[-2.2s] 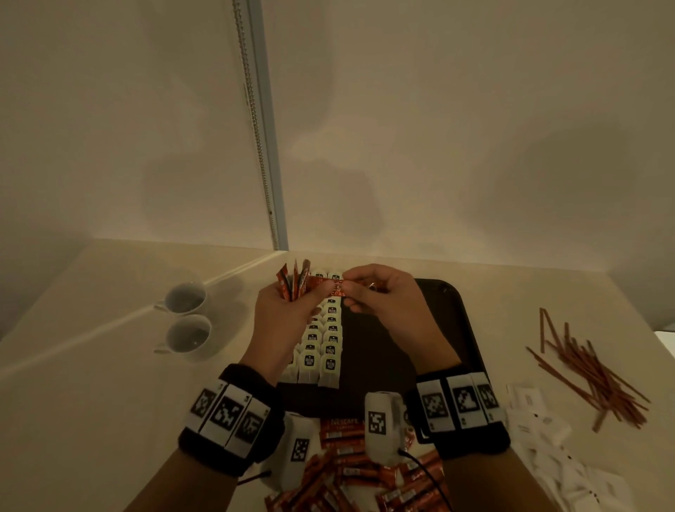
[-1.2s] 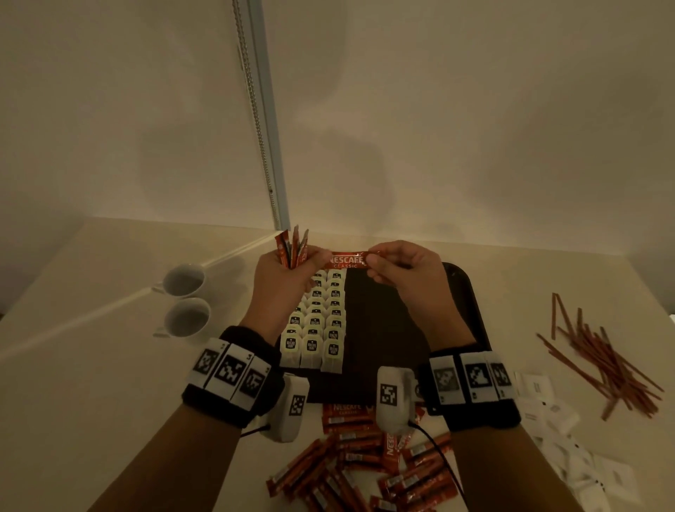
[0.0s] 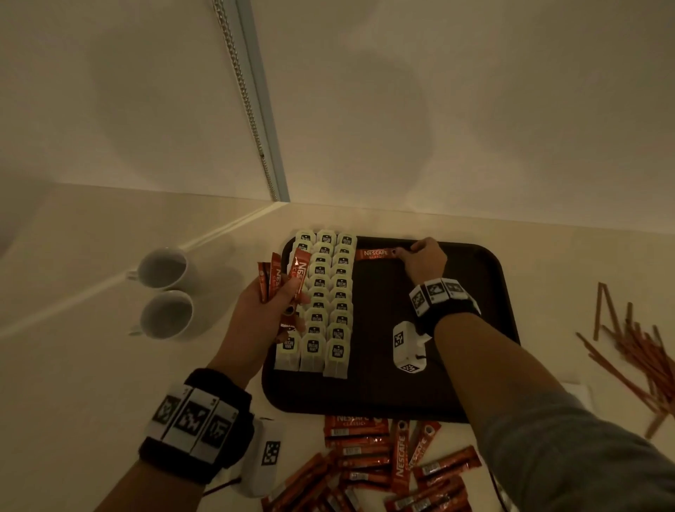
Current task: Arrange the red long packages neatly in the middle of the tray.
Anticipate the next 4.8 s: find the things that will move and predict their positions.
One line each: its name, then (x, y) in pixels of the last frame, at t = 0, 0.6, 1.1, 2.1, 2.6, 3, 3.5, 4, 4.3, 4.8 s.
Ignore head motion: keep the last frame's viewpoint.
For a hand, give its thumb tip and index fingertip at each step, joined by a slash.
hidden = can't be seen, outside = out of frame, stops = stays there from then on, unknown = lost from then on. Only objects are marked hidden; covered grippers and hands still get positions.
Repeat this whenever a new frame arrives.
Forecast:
bunch of red Nescafe sachets: (283, 281) (299, 264) (282, 257) (271, 263) (256, 270) (264, 270) (290, 273) hidden hidden hidden
red Nescafe sachet: hidden (311, 265) (322, 268) (379, 256) (375, 257) stops
red Nescafe sachet: hidden hidden hidden hidden hidden hidden (300, 273) (309, 260) (317, 244) (316, 247)
red Nescafe sachet: hidden hidden hidden hidden hidden hidden hidden (267, 258) (271, 254) (268, 230)
left hand: (295, 277)/(300, 281) (325, 271)/(322, 275) (315, 260)/(315, 257) (295, 261)/(301, 267) (274, 268)/(282, 287) (280, 278)/(281, 285) (300, 278)/(310, 273) (298, 255)/(300, 255) (300, 254)/(308, 244) (306, 243)/(300, 234)
right hand: (399, 246)/(413, 247) (316, 273)/(325, 259) (354, 250)/(350, 240) (407, 258)/(404, 251) (396, 261)/(397, 255) (394, 258)/(399, 252) (388, 243)/(396, 241) (325, 259)/(320, 250) (326, 218)/(324, 211) (339, 251)/(334, 239)

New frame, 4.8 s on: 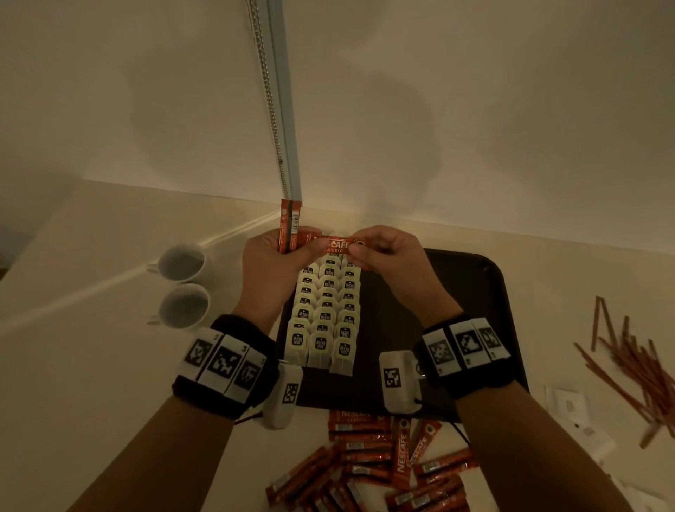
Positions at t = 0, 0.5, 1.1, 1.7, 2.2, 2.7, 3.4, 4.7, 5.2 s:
red Nescafe sachet: (332, 245) (337, 244) (384, 275) (382, 264) stops
red Nescafe sachet: (290, 227) (297, 226) (293, 268) (307, 269) (330, 259) (340, 263) (347, 253) (381, 268) (382, 272)
left hand: (324, 240)/(319, 232) (325, 235)/(327, 231) (287, 268)/(299, 279) (295, 279)/(309, 280) (318, 271)/(321, 257) (324, 258)/(323, 242) (328, 257)/(336, 247) (226, 354)/(241, 348) (211, 374)/(225, 368)
right hand: (353, 250)/(349, 239) (359, 249)/(353, 242) (398, 273)/(402, 265) (397, 265)/(401, 259) (388, 232)/(386, 242) (356, 254)/(353, 246) (360, 236)/(364, 221) (396, 269)/(403, 262) (394, 264)/(406, 256)

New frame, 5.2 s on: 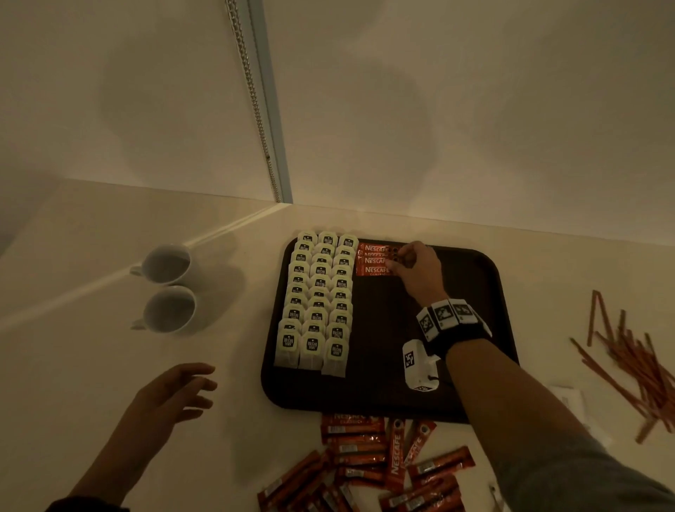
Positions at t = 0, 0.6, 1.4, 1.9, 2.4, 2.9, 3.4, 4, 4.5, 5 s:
bunch of red Nescafe sachets: (358, 453) (350, 460) (344, 437) (349, 290) (347, 279) (338, 308) (297, 273) (289, 244) (276, 249) (260, 261)
red Nescafe sachet: hidden hidden hidden hidden hidden hidden (360, 241) (340, 274) (375, 254) (377, 282)
left hand: (197, 382)/(212, 375) (174, 464)/(190, 457) (156, 473)/(175, 465) (303, 334)/(309, 307) (347, 294)/(363, 294) (358, 314)/(374, 304) (330, 279)/(323, 287) (324, 267)/(320, 267) (303, 259)/(306, 264) (283, 267)/(287, 270)
right hand: (388, 263)/(400, 254) (353, 501)/(343, 420) (344, 452)/(335, 418) (315, 282)/(314, 267) (338, 253)/(314, 258) (328, 272)/(335, 244) (360, 249)/(355, 222) (365, 271)/(360, 265) (401, 254)/(402, 249) (394, 281)/(396, 274)

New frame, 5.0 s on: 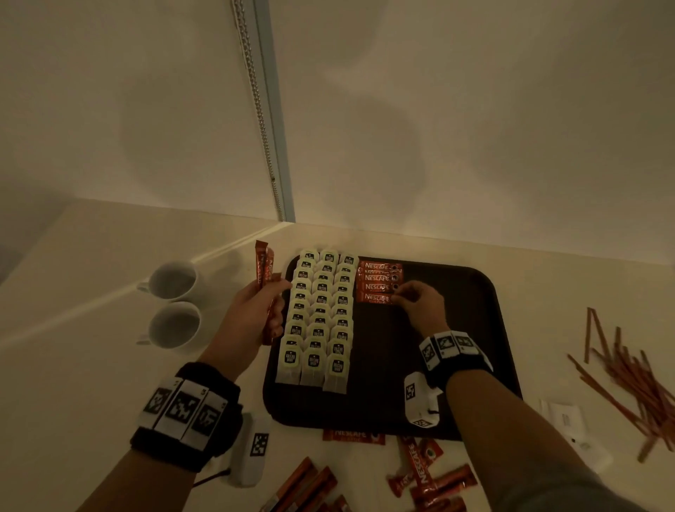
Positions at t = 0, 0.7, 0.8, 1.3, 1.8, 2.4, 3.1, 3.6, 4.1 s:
bunch of red Nescafe sachets: (265, 277) (283, 288) (288, 284) (267, 263) (283, 263) (293, 261) (289, 275) (299, 281) hidden
red Nescafe sachet: hidden hidden hidden (318, 278) (325, 279) (332, 282) (377, 303) (376, 295) (378, 298)
left hand: (286, 283)/(290, 285) (294, 301)/(304, 294) (300, 293)/(308, 285) (292, 275)/(303, 269) (303, 274)/(315, 275) (311, 275)/(323, 274) (292, 277)/(307, 288) (298, 284)/(315, 289) (320, 281)/(328, 271)
right hand: (393, 298)/(395, 291) (393, 287)/(400, 280) (386, 277)/(394, 275) (339, 285)/(334, 277) (353, 274)/(350, 264) (358, 274)/(360, 268) (395, 305)/(395, 296) (394, 296)/(396, 289) (368, 271)/(370, 269)

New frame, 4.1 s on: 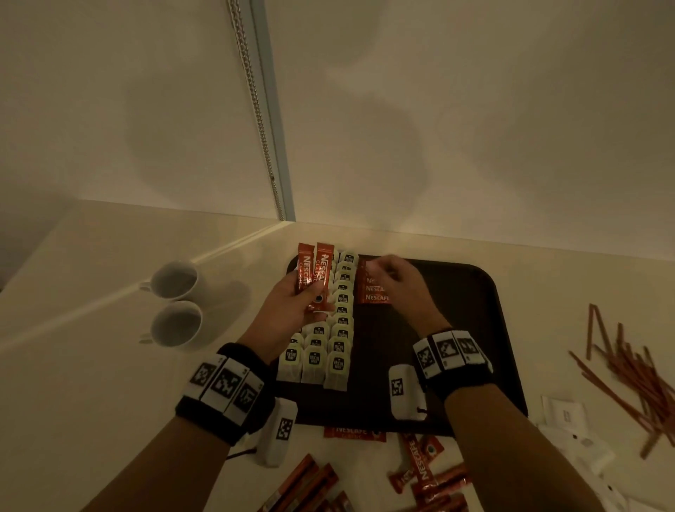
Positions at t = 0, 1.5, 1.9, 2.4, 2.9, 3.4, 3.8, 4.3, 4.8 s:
red Nescafe sachet: (323, 276) (374, 275) (378, 310) (375, 297) stops
red Nescafe sachet: (306, 269) (278, 261) (277, 281) (295, 280) (327, 282) (334, 287) (340, 309) (335, 282) (358, 278)
left hand: (319, 279)/(327, 269) (291, 266)/(311, 280) (259, 270)/(296, 300) (287, 294)/(306, 305) (314, 297)/(316, 287) (324, 292)/(334, 286) (343, 302)/(345, 281) (320, 281)/(324, 272) (335, 284)/(332, 264)
right hand: (367, 269)/(369, 267) (393, 276)/(396, 272) (394, 310)/(396, 303) (392, 297)/(396, 288) (392, 283)/(397, 279) (355, 273)/(354, 262) (342, 273)/(356, 237) (357, 274)/(356, 262) (385, 284)/(385, 277)

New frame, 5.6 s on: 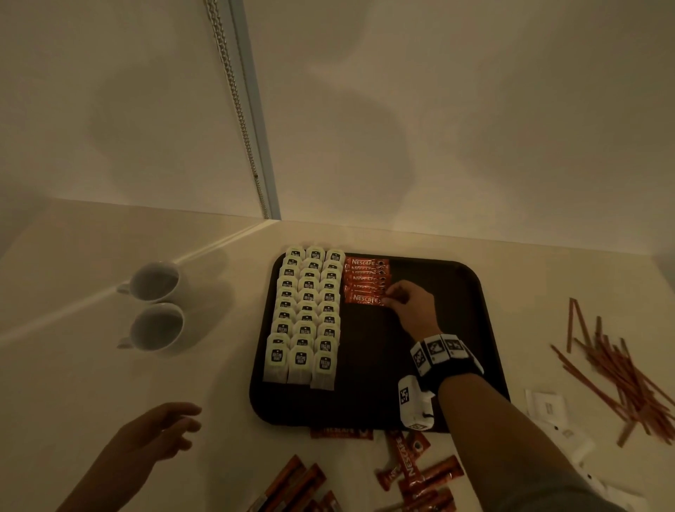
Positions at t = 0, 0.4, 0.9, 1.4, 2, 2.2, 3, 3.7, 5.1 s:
bunch of red Nescafe sachets: (426, 489) (426, 489) (426, 489) (426, 489) (401, 507) (399, 504) (319, 319) (337, 340) (299, 294)
left hand: (181, 426)/(196, 420) (180, 427)/(196, 422) (179, 432)/(196, 427) (183, 466)/(200, 461) outside outside (323, 350)/(338, 323) (347, 307)/(365, 307) (328, 291)/(327, 284)
right hand: (384, 301)/(386, 293) (382, 301)/(387, 293) (375, 304)/(386, 293) (388, 385)/(391, 379) outside/(409, 480) outside/(408, 511) (305, 373)/(305, 355) (335, 399)/(286, 274) (372, 282)/(367, 275)

